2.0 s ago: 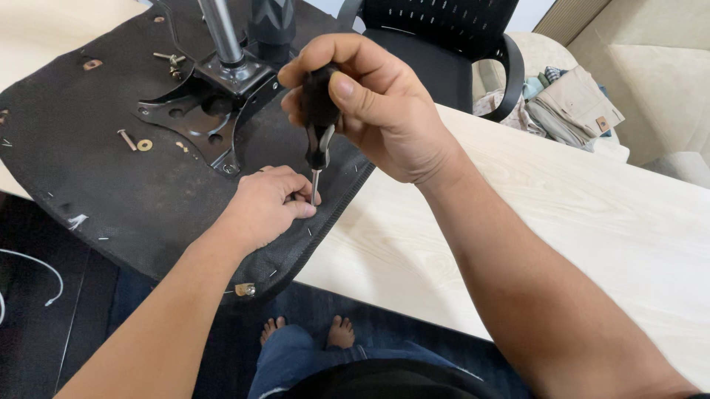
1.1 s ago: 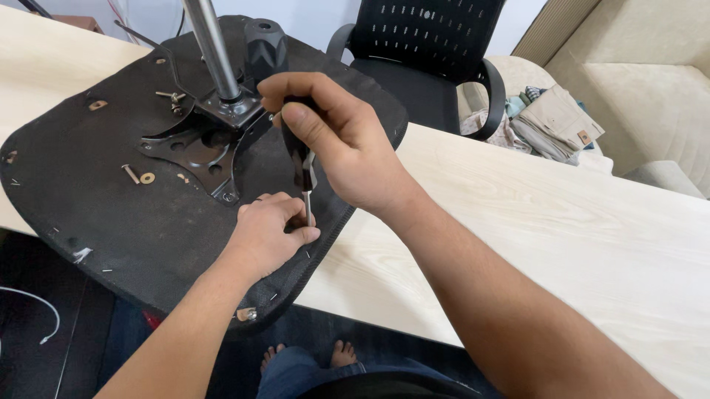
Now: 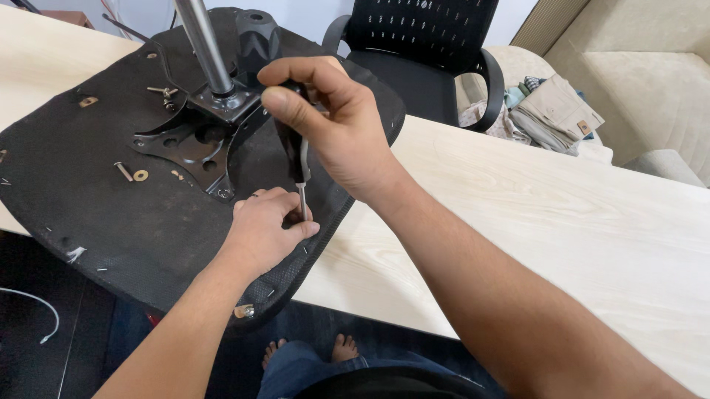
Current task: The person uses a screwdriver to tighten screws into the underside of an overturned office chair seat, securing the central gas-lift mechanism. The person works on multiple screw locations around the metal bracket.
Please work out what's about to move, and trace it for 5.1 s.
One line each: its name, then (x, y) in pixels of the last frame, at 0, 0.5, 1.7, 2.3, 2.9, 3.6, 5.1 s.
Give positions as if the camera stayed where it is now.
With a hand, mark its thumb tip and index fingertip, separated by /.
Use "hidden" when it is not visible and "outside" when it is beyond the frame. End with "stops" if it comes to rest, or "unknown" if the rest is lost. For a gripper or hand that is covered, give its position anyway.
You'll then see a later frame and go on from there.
black-handled screwdriver: (296, 153) (294, 148) (295, 143) (292, 152) (291, 151) (279, 149) hidden
left hand: (315, 229)/(304, 226) (317, 228)/(305, 225) (322, 226)/(308, 219) (324, 217)/(311, 216) (323, 214)/(308, 215) (313, 196)/(304, 200) (313, 206)/(301, 206)
right hand: (275, 104)/(266, 84) (271, 80)/(259, 65) (267, 95)/(268, 70) (274, 100)/(280, 126) (292, 99)/(286, 119) (293, 107)/(290, 126) unknown

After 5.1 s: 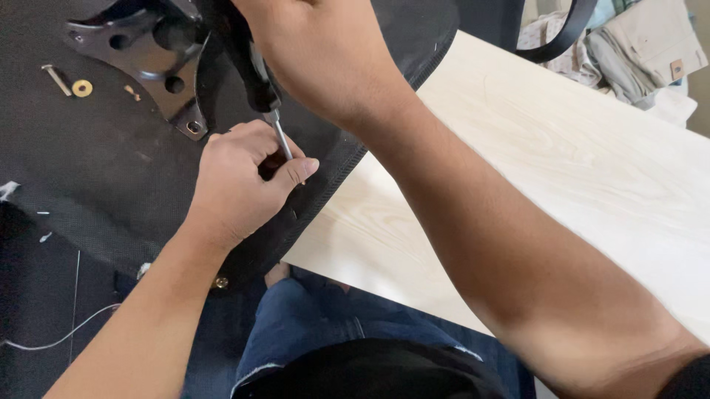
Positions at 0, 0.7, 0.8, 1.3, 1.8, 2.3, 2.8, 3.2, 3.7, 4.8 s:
black-handled screwdriver: hidden (252, 66) (244, 69) (223, 83) (246, 71) (229, 81) (228, 80) (238, 76) (282, 76) (272, 76)
left hand: (314, 166)/(299, 162) (315, 179)/(299, 176) stops

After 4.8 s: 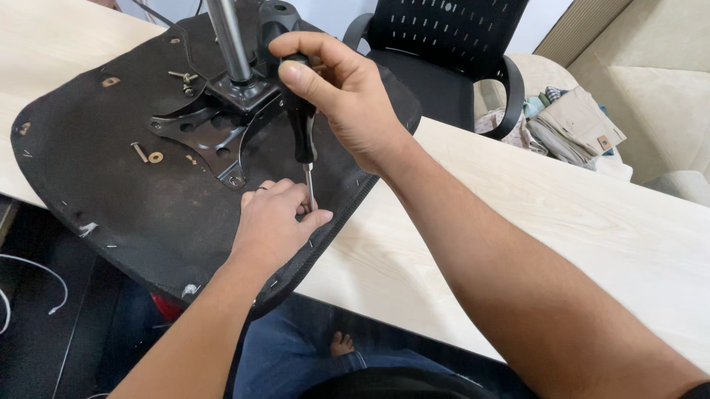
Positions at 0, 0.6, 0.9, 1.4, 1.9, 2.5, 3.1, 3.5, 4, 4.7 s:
black-handled screwdriver: (303, 135) (289, 137) (291, 133) (299, 129) (298, 132) (297, 134) (290, 135) (291, 136) (286, 144) (306, 136)
right hand: (283, 74)/(273, 54) (271, 59)/(248, 58) (275, 55)/(258, 56) (281, 58)/(267, 48) (286, 58)/(267, 54) (289, 62)/(269, 59) (274, 65)/(254, 60) (271, 63)/(252, 64) (268, 81)/(245, 69) (304, 56)/(284, 61)

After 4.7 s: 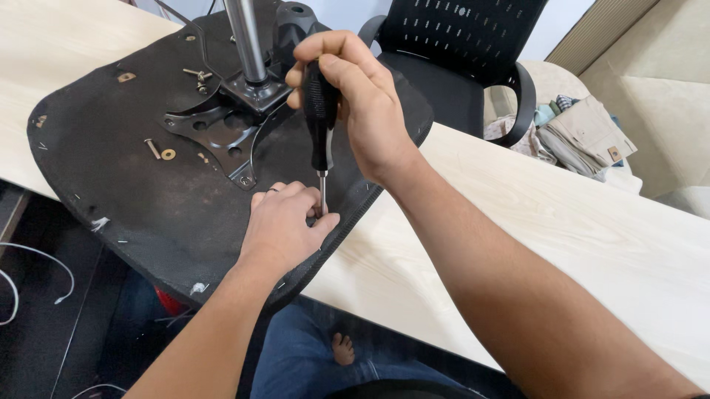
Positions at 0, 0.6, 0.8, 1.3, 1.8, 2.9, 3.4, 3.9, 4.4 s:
black-handled screwdriver: (321, 136) (315, 137) (312, 140) (310, 137) (301, 139) (326, 137) (310, 141) (321, 141) (313, 143)
right hand: (323, 55)/(302, 60) (313, 60)/(299, 61) (291, 71)/(294, 63) (295, 65)/(291, 69) (292, 64)/(274, 62) (318, 68)/(316, 56) (299, 79)/(288, 68) (306, 76)/(307, 69) (310, 71)/(297, 61)

